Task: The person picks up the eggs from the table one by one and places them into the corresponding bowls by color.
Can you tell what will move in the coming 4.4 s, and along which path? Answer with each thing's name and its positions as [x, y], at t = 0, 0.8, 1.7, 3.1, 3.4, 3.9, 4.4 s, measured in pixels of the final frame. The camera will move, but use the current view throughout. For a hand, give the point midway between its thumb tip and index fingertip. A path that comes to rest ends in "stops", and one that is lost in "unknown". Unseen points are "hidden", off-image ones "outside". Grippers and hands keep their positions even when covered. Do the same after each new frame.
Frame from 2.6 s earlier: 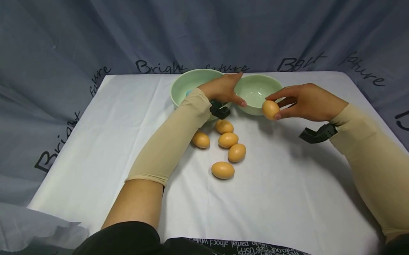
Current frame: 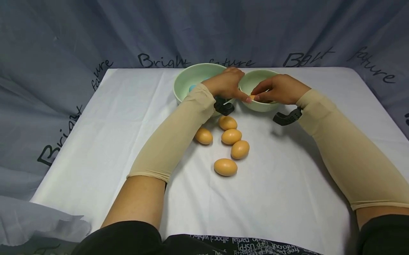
brown egg: [254, 98] hidden [268, 91] stops
brown egg: [240, 149] [240, 149] [242, 152] [260, 127] [263, 112] [263, 89] [260, 97]
right hand: [258, 97] [255, 110] [249, 155] [263, 130] [266, 111] [266, 87] [263, 96]

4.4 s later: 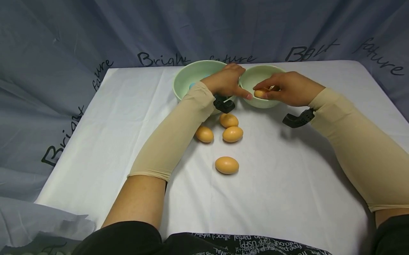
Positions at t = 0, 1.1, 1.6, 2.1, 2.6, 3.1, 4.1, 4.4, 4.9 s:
brown egg: [227, 165] [227, 165] [227, 165] [227, 165] [227, 165] [227, 166] [232, 153] [238, 138] [262, 94]
right hand: [263, 93] [259, 103] [259, 102] [259, 102] [237, 152] [232, 169] [234, 159] [242, 144] [265, 97]

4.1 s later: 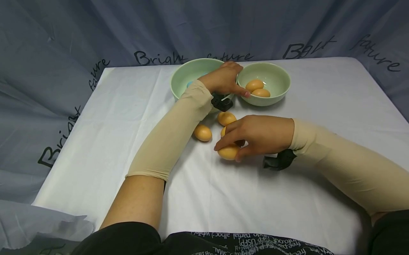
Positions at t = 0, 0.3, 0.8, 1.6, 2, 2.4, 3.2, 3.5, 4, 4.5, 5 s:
brown egg: [229, 152] [235, 136] [259, 92] [266, 81] [265, 84] [262, 86] [263, 89] [263, 89] [266, 89] [269, 89] [269, 89]
right hand: [232, 157] [239, 142] [262, 95] [269, 78] [270, 83] [267, 84] [265, 86] [267, 87] [263, 97] [245, 125] [239, 137]

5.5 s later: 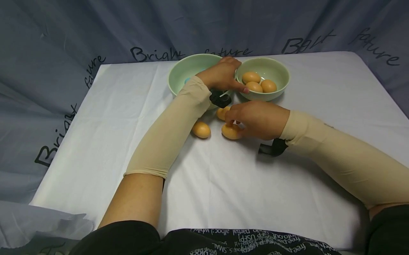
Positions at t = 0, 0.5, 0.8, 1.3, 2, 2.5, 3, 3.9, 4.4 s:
brown egg: [232, 132] [232, 134] [232, 138] [239, 121] [251, 85] [259, 73] [263, 73] [261, 80] [261, 82]
right hand: [240, 131] [236, 137] [236, 140] [246, 123] [258, 83] [265, 72] [269, 72] [261, 80] [261, 82]

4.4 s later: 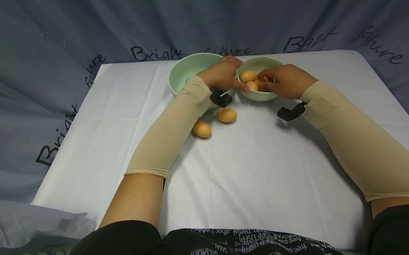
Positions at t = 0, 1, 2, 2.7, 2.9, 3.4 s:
brown egg: [227, 115] [227, 115] [232, 129] [234, 128] [237, 124] [247, 105]
right hand: [262, 81] [243, 111] [235, 130] [239, 128] [241, 125] [254, 105]

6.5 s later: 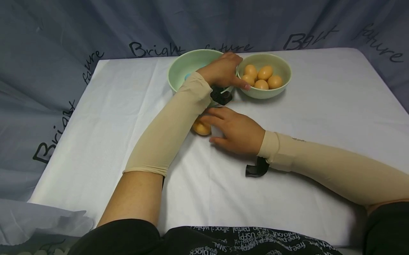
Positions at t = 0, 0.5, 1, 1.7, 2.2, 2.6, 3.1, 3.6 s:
brown egg: [202, 127] [206, 132] [213, 140] [225, 104] [256, 64] [268, 61] stops
right hand: [211, 130] [209, 137] [218, 144] [232, 108] [262, 64] [272, 60] [272, 63] [275, 61]

